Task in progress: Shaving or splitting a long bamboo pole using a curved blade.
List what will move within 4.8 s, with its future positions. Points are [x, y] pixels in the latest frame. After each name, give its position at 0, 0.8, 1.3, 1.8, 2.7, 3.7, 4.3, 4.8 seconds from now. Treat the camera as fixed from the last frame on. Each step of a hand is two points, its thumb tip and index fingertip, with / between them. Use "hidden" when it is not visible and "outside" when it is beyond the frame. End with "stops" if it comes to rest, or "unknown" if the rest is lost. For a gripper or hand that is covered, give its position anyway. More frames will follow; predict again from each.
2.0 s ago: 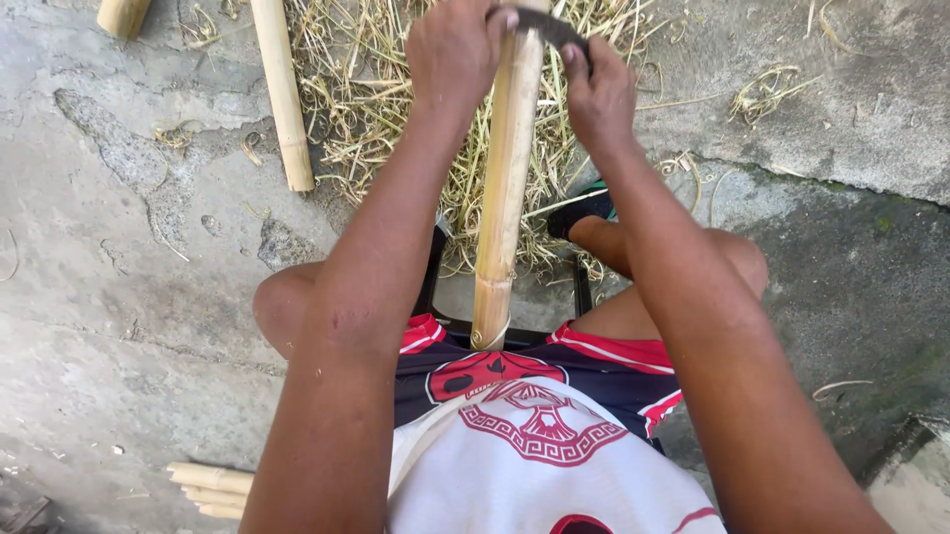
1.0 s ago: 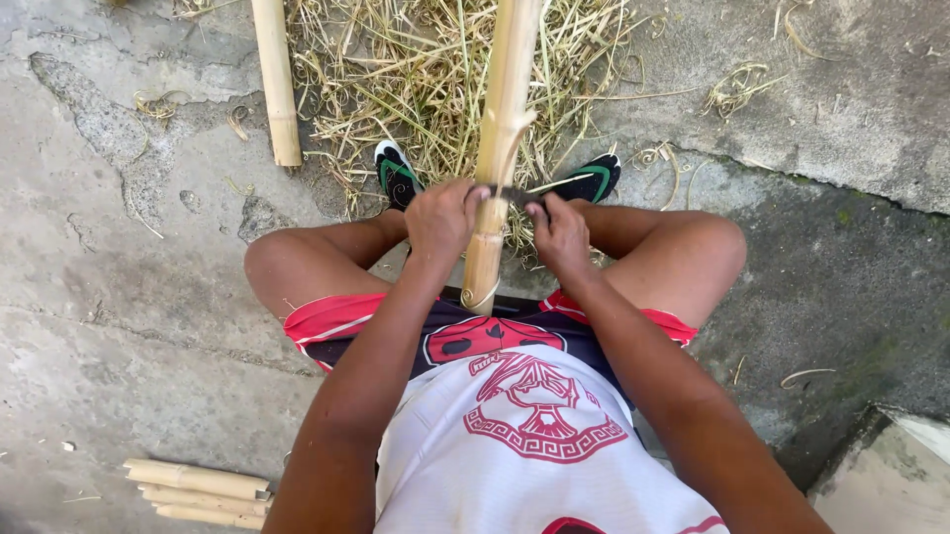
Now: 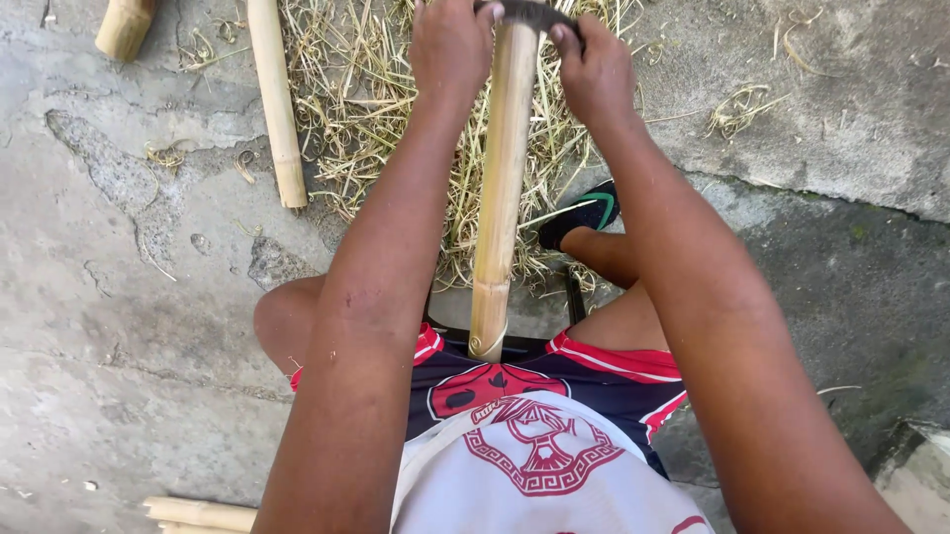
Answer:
curved sickle blade: [537, 15] [521, 193] [509, 282] [582, 198] [607, 113] outside outside outside
long partly green bamboo pole: [502, 175] [502, 175] [502, 175] [517, 108] [515, 79] [523, 43] [518, 89] [518, 89]
left hand: [494, 4]/[477, 10] [483, 189]/[474, 193] [443, 318]/[434, 297] [511, 224]/[457, 170] [513, 168]/[483, 130] [483, 45]/outside outside outside
right hand: [558, 25]/[568, 54] [538, 199]/[558, 210] [534, 296]/[541, 305] [586, 227]/[564, 242] [606, 156]/[585, 172] outside/[561, 30] outside outside/[557, 36]

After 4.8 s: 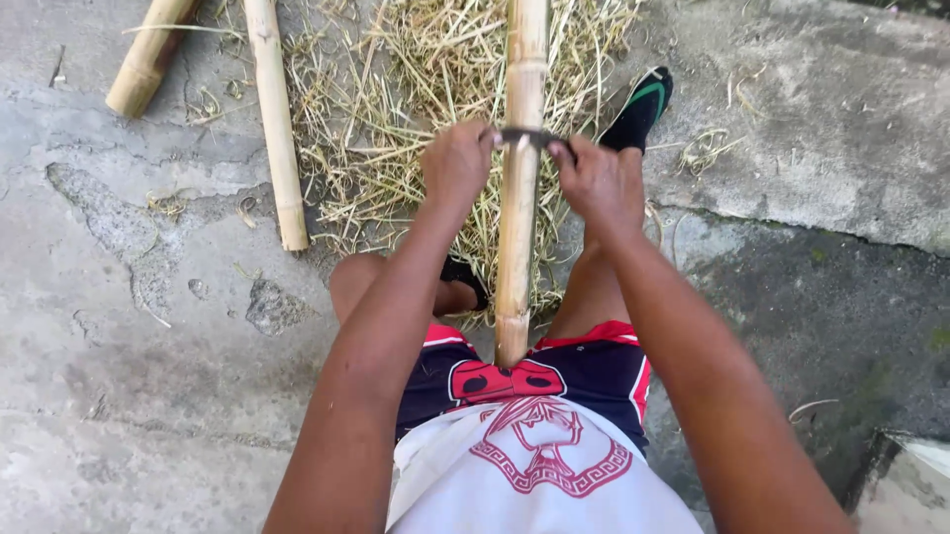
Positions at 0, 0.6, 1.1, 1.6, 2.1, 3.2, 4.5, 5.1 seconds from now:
curved sickle blade: [537, 136] [524, 313] [537, 104] [535, 117] [523, 198] [525, 227] [530, 108] [525, 201]
left hand: [493, 130]/[491, 137] [482, 310]/[483, 312] [491, 104]/[488, 108] [492, 114]/[485, 119] [481, 195]/[476, 204] [477, 227]/[476, 235] [484, 103]/[473, 105] [476, 201]/[469, 206]
right hand: [551, 146]/[569, 175] [537, 315]/[554, 320] [557, 108]/[569, 131] [550, 123]/[562, 142] [537, 204]/[556, 224] [541, 234]/[556, 250] [542, 115]/[552, 135] [536, 206]/[553, 221]

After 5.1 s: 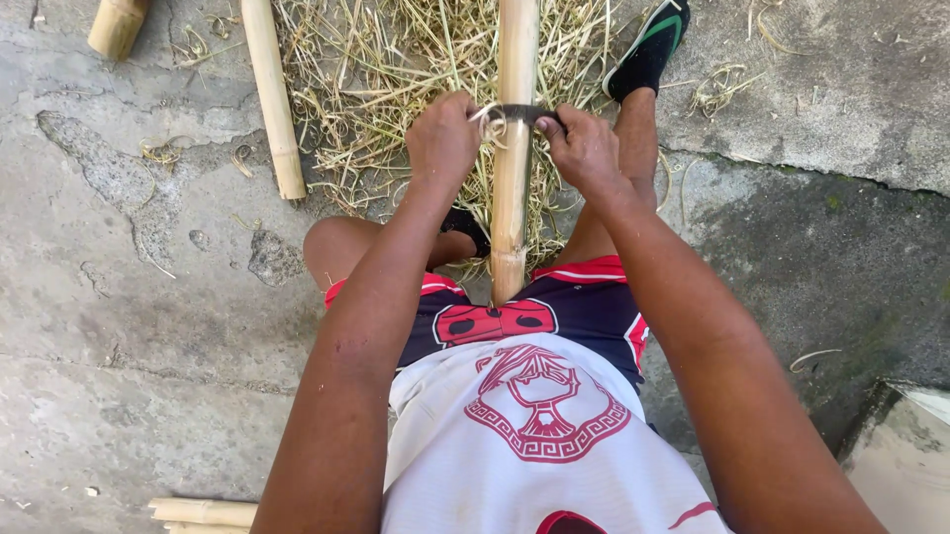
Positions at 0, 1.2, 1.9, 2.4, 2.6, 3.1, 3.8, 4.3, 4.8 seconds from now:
curved sickle blade: [527, 113] [518, 21] [519, 80] [514, 239] [516, 254] [605, 133] [591, 119] outside outside
long partly green bamboo pole: [512, 148] [512, 148] [512, 148] [512, 148] [512, 148] [507, 164] [518, 155] [540, 148] [543, 117]
left hand: [475, 115]/[469, 122] [468, 28]/[468, 33] [463, 89]/[470, 95] [459, 252]/[467, 242] [466, 272]/[471, 263] [522, 274]/[470, 227] [534, 260]/[502, 232] [531, 289]/[536, 263] [540, 243]/[519, 217]
right hand: [539, 116]/[557, 135] [538, 21]/[557, 47] [533, 84]/[556, 104] [528, 243]/[550, 250] [531, 259]/[551, 260] [625, 170]/[609, 190] [609, 166]/[591, 187] outside/[624, 30] outside/[593, 23]

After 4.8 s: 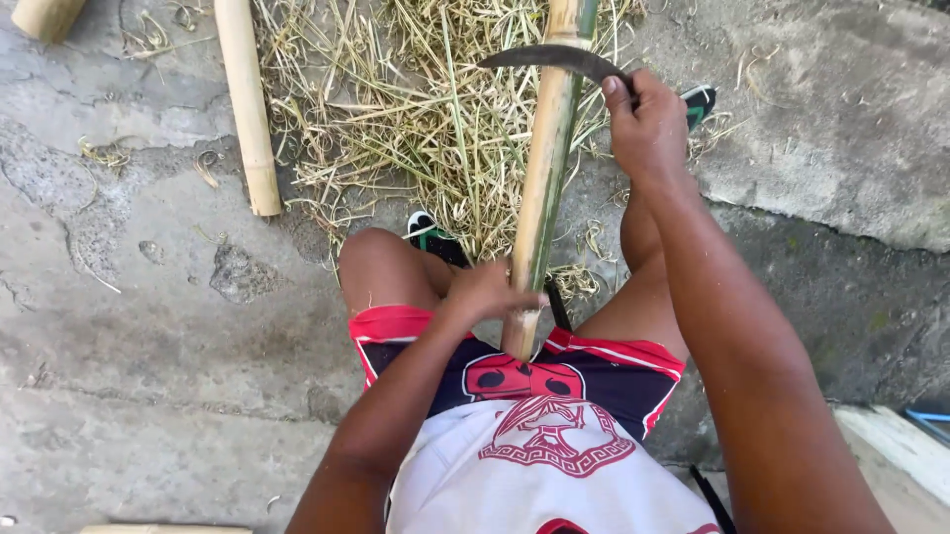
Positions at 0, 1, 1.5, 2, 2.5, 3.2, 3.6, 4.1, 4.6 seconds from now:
curved sickle blade: [579, 61] [567, 28] [549, 157] [524, 288] [530, 235] [528, 255] [528, 278] [526, 287] [525, 294]
long partly green bamboo pole: [545, 172] [532, 194] stops
left hand: [543, 304]/[517, 270] [521, 27]/[522, 36] [503, 151]/[508, 156] [490, 283]/[489, 277] [496, 229]/[496, 224] [496, 249]/[496, 243] [496, 269]/[495, 266] [495, 281]/[494, 277] [497, 295]/[495, 292]
right hand: [609, 77]/[619, 104] [587, 38]/[608, 63] [564, 169]/[589, 183] [542, 297]/[562, 302] [546, 246]/[567, 255] [543, 271]/[563, 277] [544, 294]/[563, 300] [539, 302]/[561, 309] [541, 311]/[562, 316]

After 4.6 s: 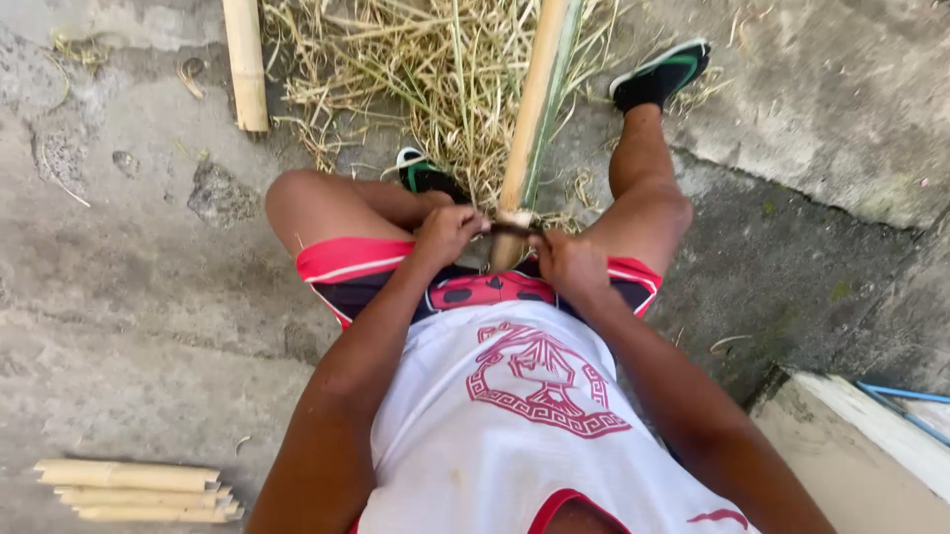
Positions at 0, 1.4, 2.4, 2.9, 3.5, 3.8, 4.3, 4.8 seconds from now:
curved sickle blade: [514, 228] [563, 13] outside outside [505, 213] [537, 76] outside [527, 78]
left hand: [485, 229]/[482, 228] [514, 4]/[513, 19] outside outside [465, 203]/[464, 212] [494, 62]/[492, 83] outside [493, 73]/[490, 87]
right hand: [530, 244]/[549, 252] [583, 19]/[598, 48] outside outside [530, 209]/[548, 218] [558, 87]/[573, 105] outside [545, 90]/[570, 110]

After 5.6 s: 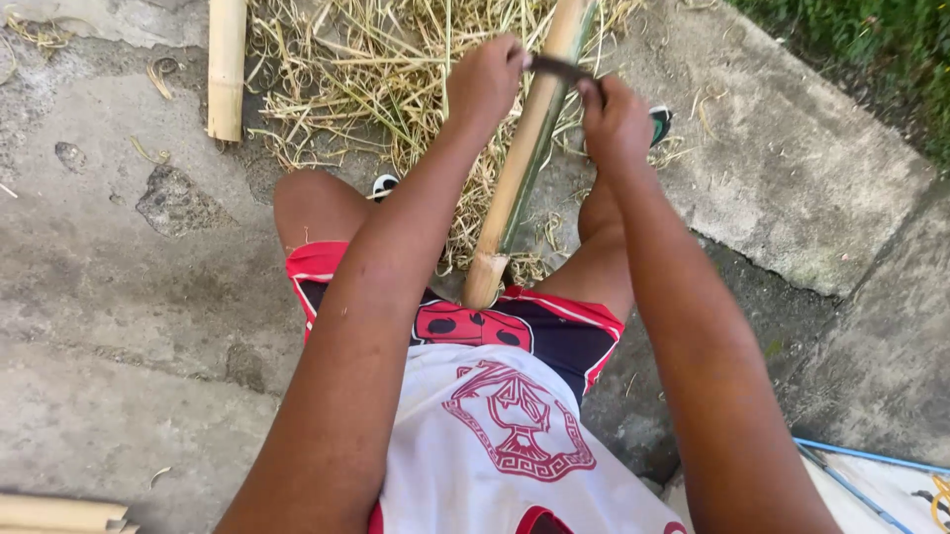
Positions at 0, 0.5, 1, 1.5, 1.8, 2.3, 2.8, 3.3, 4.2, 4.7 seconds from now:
curved sickle blade: [563, 68] [531, 157] [506, 262] [509, 253] [507, 267] [499, 281] [546, 194] [564, 174] outside outside
left hand: [522, 57]/[521, 69] [493, 143]/[483, 152] [477, 250]/[466, 253] [477, 246]/[466, 250] [474, 265]/[462, 268] [466, 284]/[455, 287] [487, 282]/[481, 270] [427, 181]/[425, 166] outside outside
right hand: [581, 81]/[595, 107] [546, 167]/[563, 186] [521, 270]/[537, 278] [528, 259]/[539, 265] [522, 275]/[534, 281] [514, 286]/[529, 291] [569, 224]/[561, 242] [582, 209]/[571, 226] outside outside

